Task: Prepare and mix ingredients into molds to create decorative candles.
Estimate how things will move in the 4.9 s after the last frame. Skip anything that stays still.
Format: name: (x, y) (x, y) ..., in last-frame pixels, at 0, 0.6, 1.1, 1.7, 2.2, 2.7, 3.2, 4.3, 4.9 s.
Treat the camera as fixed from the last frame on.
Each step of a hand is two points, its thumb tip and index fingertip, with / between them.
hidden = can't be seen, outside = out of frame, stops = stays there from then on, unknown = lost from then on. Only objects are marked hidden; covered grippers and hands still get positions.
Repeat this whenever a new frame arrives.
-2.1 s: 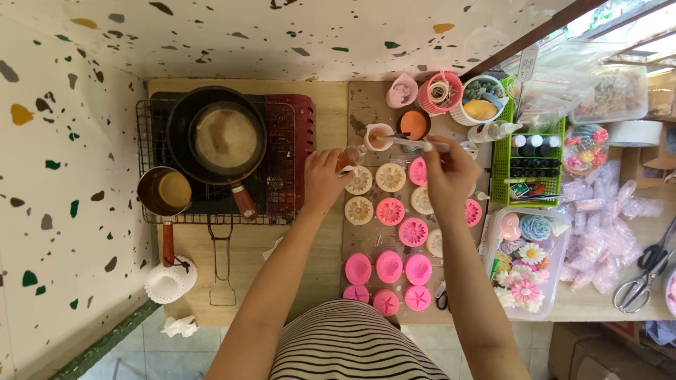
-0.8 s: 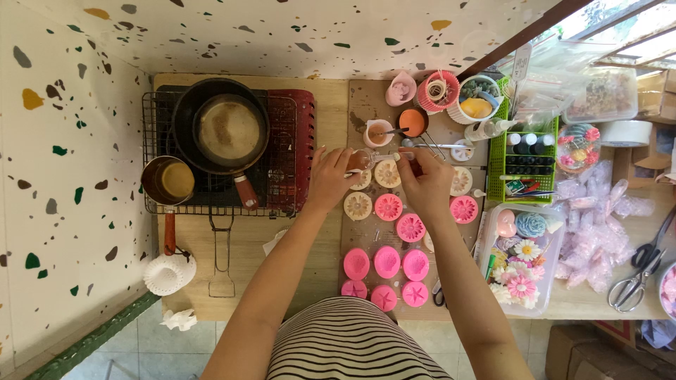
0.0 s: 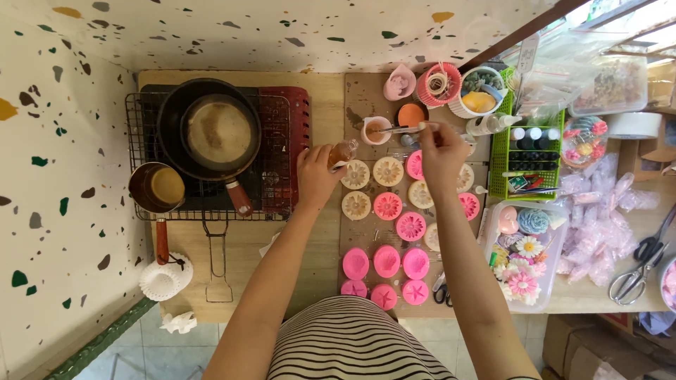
small clear bottle of amber liquid: (341, 153) (341, 154) (349, 158) (360, 172) (359, 172) (361, 162) (344, 164) (345, 168) (344, 178)
clear plastic pipette: (406, 130) (395, 128) (403, 156) (384, 175) (386, 174) (416, 158) (406, 129) (399, 129) (406, 134)
left hand: (344, 168)/(331, 147) (344, 169)/(331, 148) (349, 173)/(338, 150) (358, 186)/(351, 162) (358, 187)/(350, 162) (359, 178)/(350, 152) (348, 178)/(333, 157) (349, 182)/(334, 161) (349, 189)/(334, 170)
right hand: (425, 125)/(425, 128) (408, 124)/(410, 122) (424, 153)/(423, 152) (400, 175)/(401, 170) (405, 173)/(407, 169) (437, 154)/(433, 159) (425, 123)/(424, 127) (418, 126)/(420, 125) (424, 135)/(426, 131)

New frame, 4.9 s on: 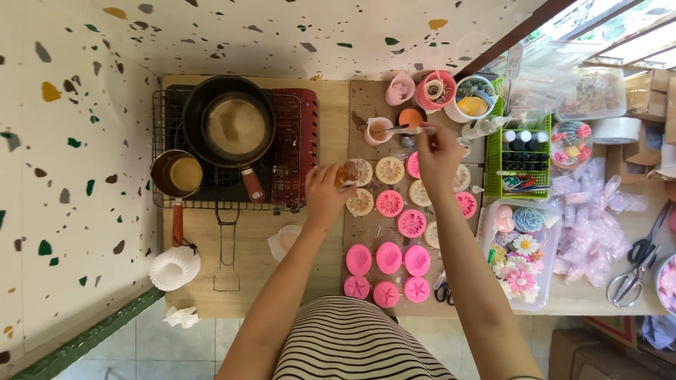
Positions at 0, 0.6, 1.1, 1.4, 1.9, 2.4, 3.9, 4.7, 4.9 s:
small clear bottle of amber liquid: (349, 173) (295, 240) (269, 250) (266, 254) (274, 261) (274, 258) (274, 258) (256, 239) (251, 244)
clear plastic pipette: (406, 130) (402, 135) (350, 249) (310, 274) (285, 287) (278, 279) (283, 268) (314, 240) (318, 233)
left hand: (353, 184)/(339, 165) (308, 247)/(286, 230) (276, 258)/(254, 244) (271, 264)/(250, 249) (274, 269)/(256, 255) (276, 267)/(258, 253) (279, 266)/(260, 253) (263, 249)/(244, 236) (260, 253)/(238, 240)
right hand: (423, 130)/(425, 126) (420, 130)/(420, 132) (370, 246)/(361, 237) (333, 278)/(326, 269) (301, 286)/(299, 277) (288, 281)/(291, 271) (292, 267)/(292, 258) (336, 235)/(334, 240) (336, 228)/(334, 233)

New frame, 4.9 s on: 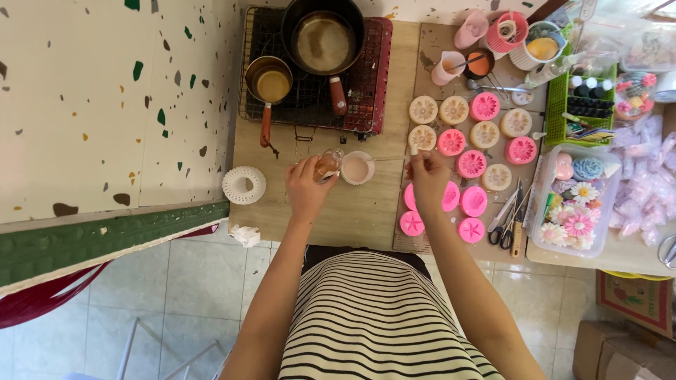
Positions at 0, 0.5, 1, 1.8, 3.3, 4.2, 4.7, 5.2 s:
small clear bottle of amber liquid: (328, 165) (326, 175) (327, 174) (330, 175) (336, 175) (347, 176) stops
clear plastic pipette: (395, 158) (371, 162) (369, 164) (371, 166) (384, 166) (367, 170) stops
left hand: (335, 176)/(318, 158) (331, 186)/(315, 170) (332, 185)/(318, 169) (334, 186)/(321, 169) (338, 189)/(328, 169) (345, 188)/(337, 166) stops
right hand: (415, 152)/(411, 159) (377, 157)/(380, 156) (373, 160)/(379, 162) (373, 167)/(379, 167) (405, 162)/(407, 162) (375, 169)/(381, 169) stops

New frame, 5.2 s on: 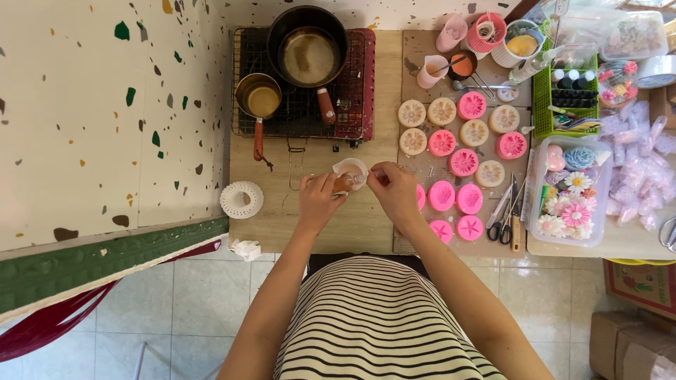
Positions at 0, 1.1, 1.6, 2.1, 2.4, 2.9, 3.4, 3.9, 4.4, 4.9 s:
small clear bottle of amber liquid: (344, 183) (328, 184) (324, 184) (325, 184) (326, 182) stops
clear plastic pipette: (362, 176) (384, 168) (365, 174) stops
left hand: (345, 196)/(335, 175) (331, 196)/(321, 178) (330, 196)/(316, 179) (331, 197)/(318, 180) (332, 194)/(318, 177) (336, 186)/(320, 170) stops
right hand: (369, 174)/(374, 170) (399, 167)/(399, 164) (371, 174)/(374, 172) (369, 171)/(373, 171) (370, 171)/(374, 173) (370, 176)/(371, 175) (370, 174)/(374, 175) (364, 175)/(367, 173) stops

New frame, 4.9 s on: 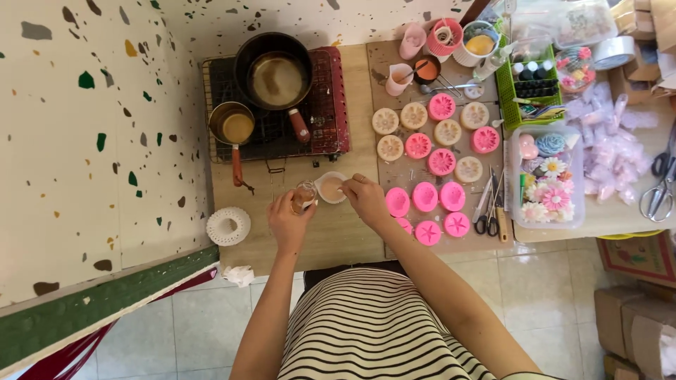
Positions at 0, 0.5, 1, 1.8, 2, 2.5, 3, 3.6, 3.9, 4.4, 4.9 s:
small clear bottle of amber liquid: (303, 196) (305, 197) (316, 191) (320, 192) (320, 191) (321, 191) (321, 191) (321, 192) (317, 193) (304, 206) (303, 210)
clear plastic pipette: (340, 188) (341, 189) (366, 176) (343, 182) (338, 184) (335, 185) (334, 185) (335, 184) (343, 181) (342, 180) (336, 179)
left hand: (313, 204)/(294, 192) (315, 205)/(296, 192) (319, 203)/(306, 186) (321, 203)/(309, 184) (321, 203)/(309, 184) (321, 203)/(309, 184) (322, 202)/(310, 184) (323, 203)/(310, 184) (319, 205)/(307, 188) (314, 213)/(298, 201) (312, 220)/(296, 208)
right hand: (342, 188)/(345, 184) (346, 187)/(345, 183) (385, 171)/(385, 169) (357, 177)/(358, 174) (348, 179)/(351, 175) (345, 180)/(348, 176) (343, 180)/(346, 177) (344, 180)/(348, 177) (357, 174)/(360, 173) (350, 174)/(354, 172) (340, 174)/(344, 174)

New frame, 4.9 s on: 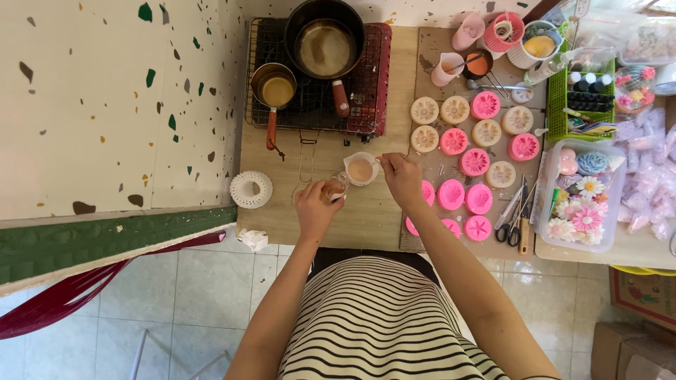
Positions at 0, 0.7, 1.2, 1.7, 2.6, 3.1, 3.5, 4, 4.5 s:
small clear bottle of amber liquid: (335, 188) (332, 186) (332, 182) (343, 167) (425, 156) (442, 150) (505, 141) (537, 135) (554, 125)
clear plastic pipette: (375, 161) (380, 171) (378, 174) (379, 174) (664, 100) hidden hidden hidden hidden
small white nozzle cap: (540, 132) (540, 132) (540, 132) (540, 132) (540, 132) (540, 132) (563, 125) (613, 109) (604, 108)
left hand: (342, 199)/(328, 184) (341, 196)/(324, 180) (340, 192)/(324, 177) (355, 179)/(339, 167) (438, 161)/(421, 152) (456, 158)/(440, 147) (511, 152)/(503, 129) (531, 152)/(533, 122) (546, 145)/(550, 112)
right hand: (380, 158)/(384, 158) (383, 170)/(386, 169) (379, 175)/(382, 173) (381, 180)/(381, 178) (657, 102)/(659, 103) (574, 119)/(576, 122) (547, 132)/(548, 129) (618, 116)/(622, 103) (609, 110)/(613, 103)

